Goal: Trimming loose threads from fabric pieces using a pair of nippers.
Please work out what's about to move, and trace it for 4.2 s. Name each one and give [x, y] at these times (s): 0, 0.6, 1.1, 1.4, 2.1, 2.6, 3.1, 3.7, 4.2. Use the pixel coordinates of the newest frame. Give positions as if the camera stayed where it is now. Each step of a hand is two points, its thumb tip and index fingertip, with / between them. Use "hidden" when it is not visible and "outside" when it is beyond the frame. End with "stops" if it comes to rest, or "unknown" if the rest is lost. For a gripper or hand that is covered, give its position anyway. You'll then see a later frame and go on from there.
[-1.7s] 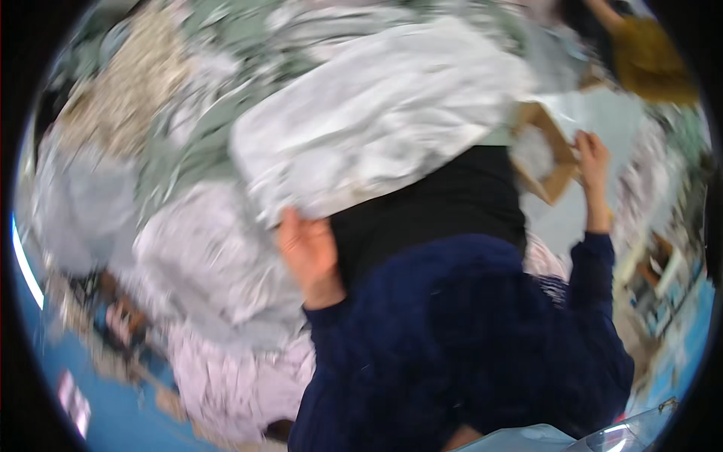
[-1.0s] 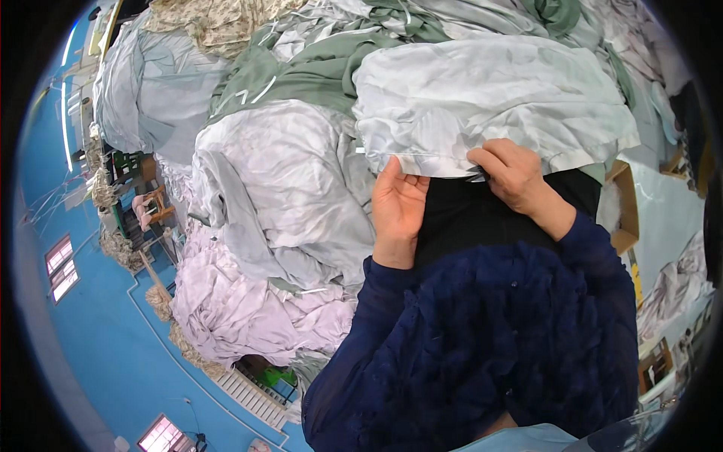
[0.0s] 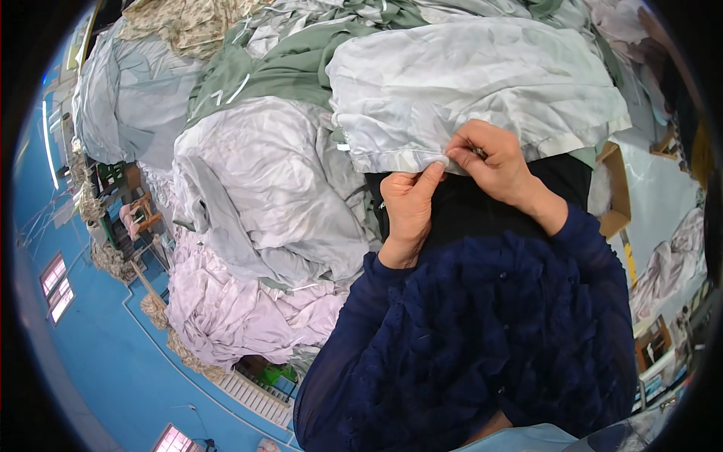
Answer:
pale grey-white garment: [472, 88] [473, 87] [477, 88] [479, 89] [478, 91] [479, 91] [482, 91] [477, 94] [493, 96]
black thread nippers: [474, 150] [478, 121] [483, 151] [489, 155] [483, 127] [493, 157] [489, 129] [603, 147] [650, 225]
left hand: [440, 164]/[440, 155] [436, 158]/[440, 160] [436, 159]/[441, 159] [451, 161]/[451, 155] [453, 167]/[454, 161] [426, 164]/[424, 164] [445, 165]/[445, 159] [427, 162]/[427, 156] [431, 160]/[430, 152]
right hand: [457, 153]/[458, 148] [459, 134]/[461, 144] [470, 161]/[473, 158] [477, 165]/[478, 159] [467, 142]/[476, 155] [480, 180]/[487, 187] [468, 145]/[463, 152] [585, 154]/[582, 162] [645, 222]/[650, 218]

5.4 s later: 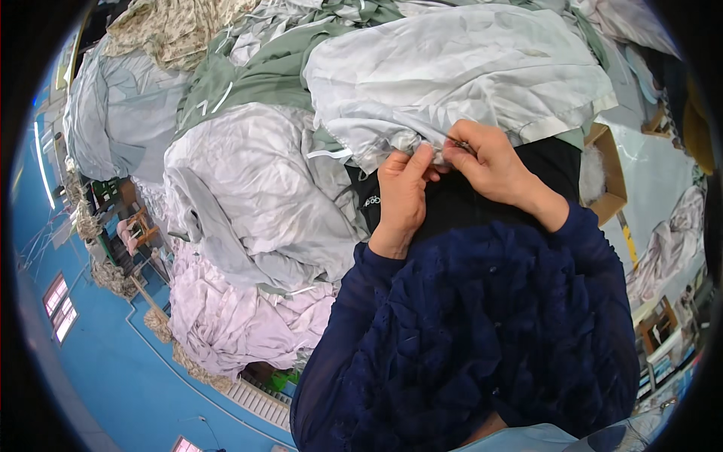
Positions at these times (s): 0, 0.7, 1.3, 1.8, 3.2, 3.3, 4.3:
black thread nippers: [460, 144] [467, 130] [464, 136] [482, 111] [470, 149] stops
left hand: [424, 146]/[429, 151] [422, 146]/[427, 149] [416, 149]/[418, 149] [413, 149]/[416, 151] [438, 145]/[436, 141] [438, 145]/[437, 141] [443, 148]/[443, 145]
right hand: [449, 149]/[456, 148] [449, 146]/[450, 134] [449, 148]/[453, 150] [462, 127]/[466, 136] [468, 158]/[461, 141] stops

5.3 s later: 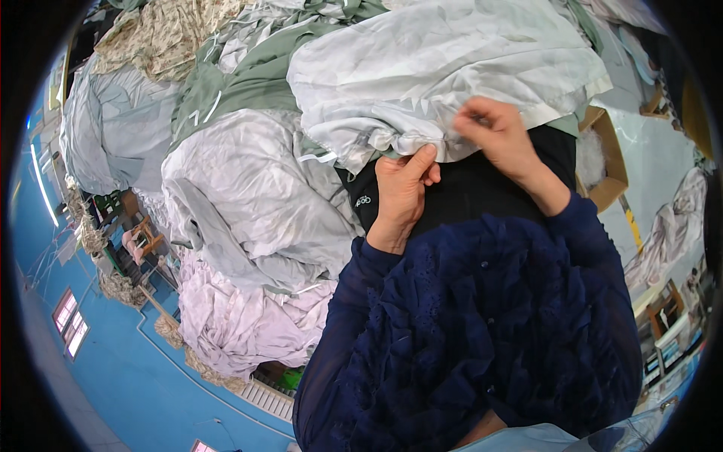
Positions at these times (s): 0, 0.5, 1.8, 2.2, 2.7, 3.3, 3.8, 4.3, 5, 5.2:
black thread nippers: [479, 119] [643, 171] [471, 134] [462, 128] [490, 117] [457, 122] [489, 105] [471, 124] [459, 135] [459, 135]
right hand: [461, 123]/[462, 123] [635, 167]/[639, 154] [453, 138]/[449, 119] [450, 133]/[459, 130] [472, 129]/[475, 125] [454, 130]/[463, 126] [479, 106]/[486, 105] [464, 132]/[456, 118] [455, 143]/[448, 129] [456, 142]/[449, 131]

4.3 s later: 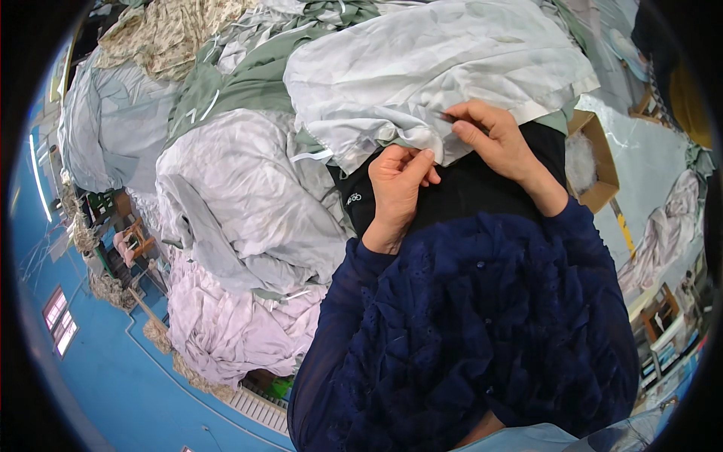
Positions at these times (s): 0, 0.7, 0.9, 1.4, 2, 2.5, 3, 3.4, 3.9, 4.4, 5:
pale grey-white garment: [436, 70] [436, 71] [436, 72] [429, 73] [420, 74] [396, 99] [387, 107] [389, 101] [385, 101] [396, 98] [401, 96]
black thread nippers: [463, 121] [451, 131] [452, 131] [457, 149] [457, 140] [431, 161] [410, 157] [351, 168] [334, 184] [345, 162] [372, 139]
right hand: [457, 129]/[449, 115] [448, 138]/[441, 125] [449, 138]/[442, 127] [440, 175]/[434, 126] [449, 143]/[451, 136] [430, 164]/[431, 155] [406, 167]/[403, 157] [350, 180]/[346, 172] [340, 185]/[340, 177] [354, 166]/[354, 158] [363, 148]/[367, 142]

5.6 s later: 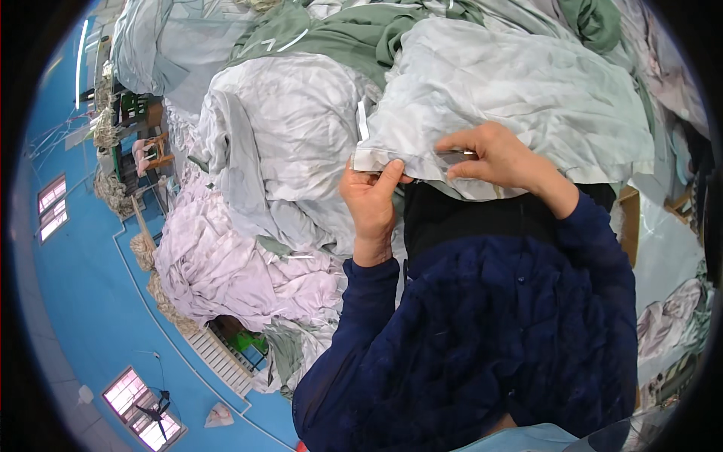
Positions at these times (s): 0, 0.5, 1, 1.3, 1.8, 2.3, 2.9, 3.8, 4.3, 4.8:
pale grey-white garment: [508, 104] [509, 103] [511, 100] [507, 108] [509, 109] [521, 109] [525, 110] [524, 109] [515, 110] [513, 111]
black thread nippers: [458, 151] [456, 135] [497, 113] [643, 155] [671, 226] [477, 176] [476, 154] [510, 144] [664, 234] [608, 213]
left hand: [396, 160]/[384, 148] [401, 163]/[392, 153] [394, 160]/[385, 147] [394, 161]/[388, 148] [427, 174]/[423, 164] [457, 183]/[457, 174] [461, 182]/[461, 177] [436, 180]/[438, 173] [420, 174]/[419, 158] [394, 154]/[402, 151]
right hand: [458, 162]/[450, 149] [441, 154]/[438, 155] [484, 129]/[487, 139] [627, 155]/[625, 159] [662, 223]/[672, 220] [471, 183]/[467, 167] [485, 160]/[487, 152] [498, 156]/[505, 159] [657, 229]/[654, 229] [639, 219]/[639, 206]

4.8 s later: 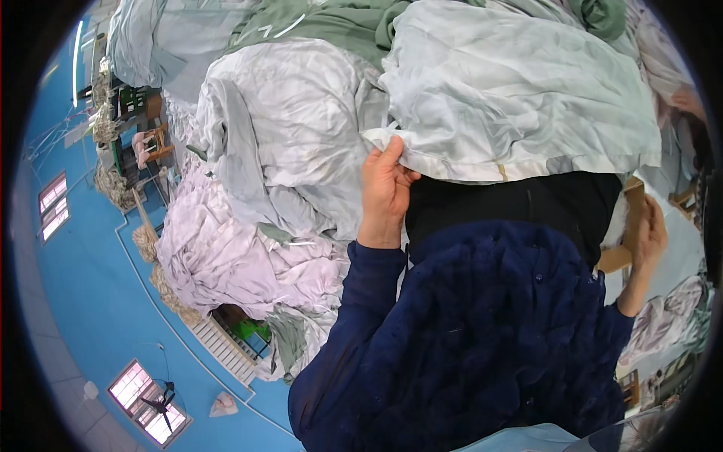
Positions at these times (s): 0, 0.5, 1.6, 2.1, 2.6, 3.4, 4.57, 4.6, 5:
pale grey-white garment: [514, 93] [507, 95] [492, 88] [500, 86] [509, 87] [513, 91] stops
black thread nippers: [612, 201] [468, 165] [436, 150] [415, 148] [422, 146] [499, 117] [490, 143] [489, 144] [539, 144]
left hand: [392, 137]/[400, 134] [363, 148]/[368, 143] [365, 162]/[379, 160] [406, 162]/[413, 167] [411, 161]/[415, 172] [347, 146]/[356, 142] [351, 149]/[364, 139] stops
right hand: [644, 209]/[643, 195] [478, 168]/[456, 154] [430, 156]/[424, 146] [425, 154]/[424, 145] [428, 152]/[430, 144] [487, 125]/[490, 132] [482, 150]/[488, 143] [481, 151]/[487, 144] [527, 156]/[540, 159]

